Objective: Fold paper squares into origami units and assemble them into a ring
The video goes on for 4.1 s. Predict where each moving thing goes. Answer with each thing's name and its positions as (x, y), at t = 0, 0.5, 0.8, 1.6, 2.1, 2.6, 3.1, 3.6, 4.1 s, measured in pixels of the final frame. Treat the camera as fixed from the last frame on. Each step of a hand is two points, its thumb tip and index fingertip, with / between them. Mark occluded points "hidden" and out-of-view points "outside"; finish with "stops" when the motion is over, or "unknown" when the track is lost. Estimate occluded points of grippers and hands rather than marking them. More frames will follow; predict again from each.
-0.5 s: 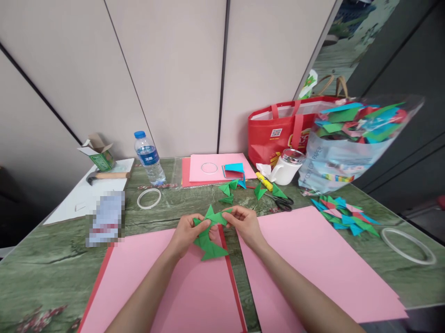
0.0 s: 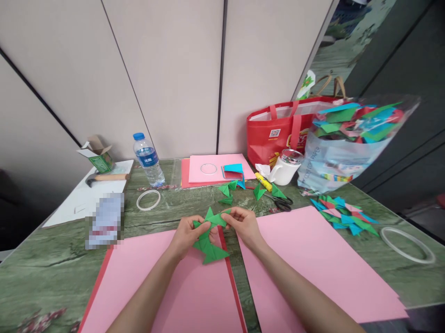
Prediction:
green origami unit: (219, 219) (219, 219) (218, 221) (210, 213) (209, 213) (209, 211) (206, 208) (204, 206) (204, 206)
green origami unit: (227, 200) (227, 200) (227, 200) (224, 203) (222, 204) (221, 199) (218, 202) (214, 208) (214, 216)
left hand: (212, 222)/(210, 231) (213, 224)/(210, 230) (214, 225)/(216, 229) (207, 220)/(207, 222) (206, 217)/(208, 224) (206, 215)/(213, 222) (204, 213)/(207, 215) stops
right hand: (223, 214)/(223, 217) (222, 215)/(224, 219) (219, 218)/(220, 218) (227, 209)/(221, 194) (225, 212)/(222, 200) (224, 211)/(223, 206) (224, 210)/(220, 211) stops

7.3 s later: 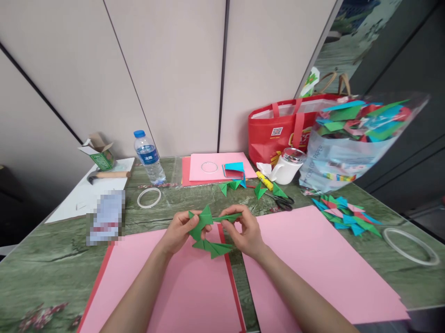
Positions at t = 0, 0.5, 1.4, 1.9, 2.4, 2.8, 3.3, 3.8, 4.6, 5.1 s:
green origami ring: (203, 240) (199, 249) (204, 239) (205, 242) (206, 246) (204, 252) (205, 251) (211, 250) (209, 243) (209, 242)
green origami unit: (229, 217) (228, 218) (224, 216) (222, 214) (220, 216) (218, 219) (218, 218) (219, 215) (211, 213) (210, 211)
left hand: (200, 217)/(208, 225) (198, 215)/(205, 222) (207, 219)/(216, 225) (207, 220)/(215, 225) (211, 221)/(216, 232) (209, 225)/(212, 238) (209, 224)/(210, 237) (213, 226)/(218, 220) (209, 218)/(212, 222) (206, 216)/(209, 219)
right hand: (225, 222)/(225, 215) (224, 222)/(224, 215) (227, 217)/(224, 208) (226, 213)/(227, 206) (223, 216)/(225, 208) (221, 219)/(223, 212) (221, 218)/(222, 211) (221, 217)/(224, 207) (241, 198)/(242, 185) (244, 185)/(247, 182)

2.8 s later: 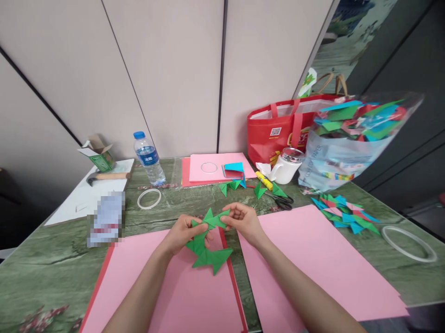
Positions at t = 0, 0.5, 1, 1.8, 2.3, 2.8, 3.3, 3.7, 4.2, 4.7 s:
green origami ring: (205, 252) (206, 251) (212, 250) (210, 243) (210, 242) (212, 240) (212, 240) (212, 238) (213, 238) (214, 243)
green origami unit: (219, 219) (218, 218) (219, 215) (212, 212) stops
blue origami unit: (242, 183) (242, 183) (242, 183) (244, 183) (239, 179) (227, 205) (227, 207) stops
left hand: (210, 225)/(213, 238) (210, 224)/(211, 237) (214, 226)/(218, 219) (210, 218)/(213, 222) (207, 216)/(210, 219) (207, 215)/(208, 206) (209, 217)/(216, 221) stops
right hand: (222, 218)/(224, 212) (221, 218)/(223, 211) (222, 216)/(225, 207) (242, 198)/(242, 185) (244, 185)/(247, 182) (230, 205)/(231, 200) (226, 213)/(230, 204) stops

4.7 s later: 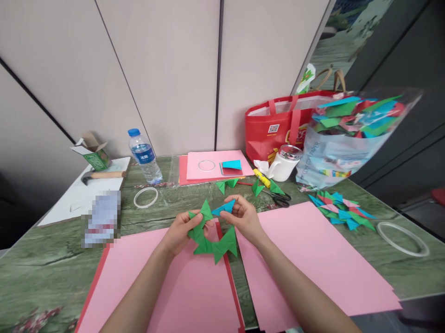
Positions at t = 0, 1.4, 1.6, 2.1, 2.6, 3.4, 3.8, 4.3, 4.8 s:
green origami ring: (210, 242) (207, 254) (209, 248) (209, 243) (209, 242) (212, 245) stops
blue origami unit: (225, 208) (225, 210) (226, 210) (225, 209) (225, 209) (223, 213) (221, 214) (220, 217) (217, 217)
left hand: (204, 215)/(212, 220) (205, 218)/(211, 223) (205, 218)/(211, 223) (205, 216)/(212, 219) (205, 216)/(212, 221) (208, 216)/(216, 222) (208, 219)/(214, 226) (209, 221)/(212, 231) (208, 218)/(212, 222)
right hand: (222, 214)/(226, 204) (223, 217)/(224, 205) (223, 216)/(224, 204) (222, 215)/(226, 204) (223, 215)/(226, 205) (222, 216)/(222, 207) (219, 218)/(221, 208) (219, 220)/(219, 212) (227, 206)/(224, 204)

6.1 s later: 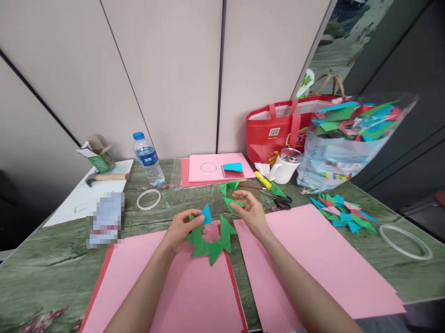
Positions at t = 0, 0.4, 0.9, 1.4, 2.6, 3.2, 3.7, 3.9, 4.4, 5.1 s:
green origami ring: (211, 244) (212, 244) (211, 238) (211, 238) (212, 244) (213, 246) (213, 250) (213, 250) (213, 243) (210, 229)
green origami unit: (232, 204) (229, 208) (227, 211) (228, 212) (228, 211) (230, 212) (230, 213) (230, 213) (230, 211) (219, 216)
right hand: (233, 202)/(234, 195) (228, 209)/(228, 205) (225, 215)/(226, 207) (226, 215)/(226, 209) (225, 216)/(227, 203) (225, 217)/(227, 203) (225, 217)/(225, 206) (225, 217)/(225, 206) (224, 214)/(229, 206) (231, 216)/(225, 213)

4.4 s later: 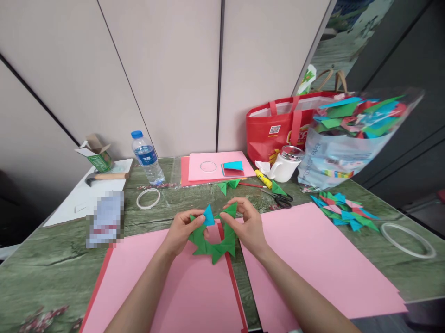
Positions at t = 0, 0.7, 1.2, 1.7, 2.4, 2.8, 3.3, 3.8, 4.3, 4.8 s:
green origami ring: (212, 243) (209, 229) (210, 231) (210, 237) (211, 242) (212, 245) (212, 248) stops
green origami unit: (229, 211) (218, 216) (218, 217) (221, 213) (218, 212) (219, 217) (220, 218) (220, 219) (221, 215) (223, 219)
left hand: (207, 218)/(213, 216) (201, 220)/(205, 220) (204, 222)/(204, 223) (205, 219)/(207, 220) (204, 216)/(205, 219) (206, 218)/(207, 224) (209, 222)/(208, 224) (209, 221)/(209, 216) stops
right hand: (224, 214)/(228, 206) (230, 215)/(224, 213) (225, 218)/(225, 218) (226, 210)/(229, 211) (224, 211)/(226, 215) (220, 215)/(222, 217) (220, 216)/(221, 218) (220, 218)/(224, 221) (221, 215)/(222, 215) (220, 219)/(220, 217)

